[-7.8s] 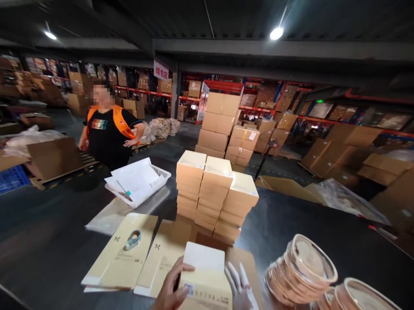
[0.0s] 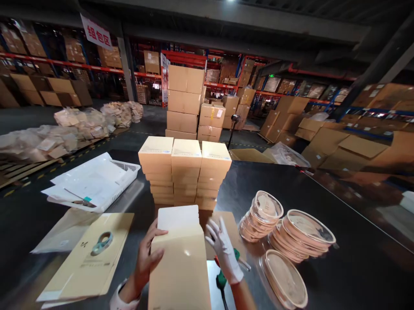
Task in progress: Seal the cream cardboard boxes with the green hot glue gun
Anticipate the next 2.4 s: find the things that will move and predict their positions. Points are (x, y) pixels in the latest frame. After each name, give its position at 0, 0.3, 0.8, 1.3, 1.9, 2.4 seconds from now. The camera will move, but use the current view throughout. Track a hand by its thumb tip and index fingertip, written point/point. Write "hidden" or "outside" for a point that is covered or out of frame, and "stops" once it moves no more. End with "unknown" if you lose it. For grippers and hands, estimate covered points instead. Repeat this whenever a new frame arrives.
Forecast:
cream cardboard box: (179, 265) (183, 281) (182, 306) (178, 300) (177, 300) (177, 303)
left hand: (163, 250)/(166, 237) (162, 247)/(159, 240) (177, 271)/(182, 268) (171, 256)/(177, 249) (169, 258)/(174, 243) (169, 258)/(174, 245)
right hand: (216, 232)/(211, 215) (199, 241)/(199, 224) (200, 267)/(190, 261) (190, 258)/(191, 247) (191, 256)/(197, 246) (191, 256)/(196, 248)

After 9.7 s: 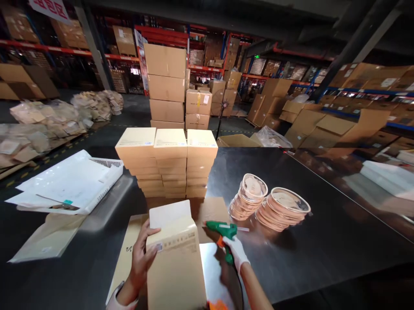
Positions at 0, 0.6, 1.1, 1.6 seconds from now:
green hot glue gun: (223, 231) (222, 240) stops
cream cardboard box: (175, 265) (176, 292) (174, 298) (174, 298)
left hand: (156, 243)/(159, 232) (157, 254)/(156, 244) (165, 268)/(172, 263) (164, 271)/(170, 264)
right hand: (222, 234)/(224, 235) (189, 249)/(188, 235) (187, 261)/(188, 249) (187, 262)/(188, 257)

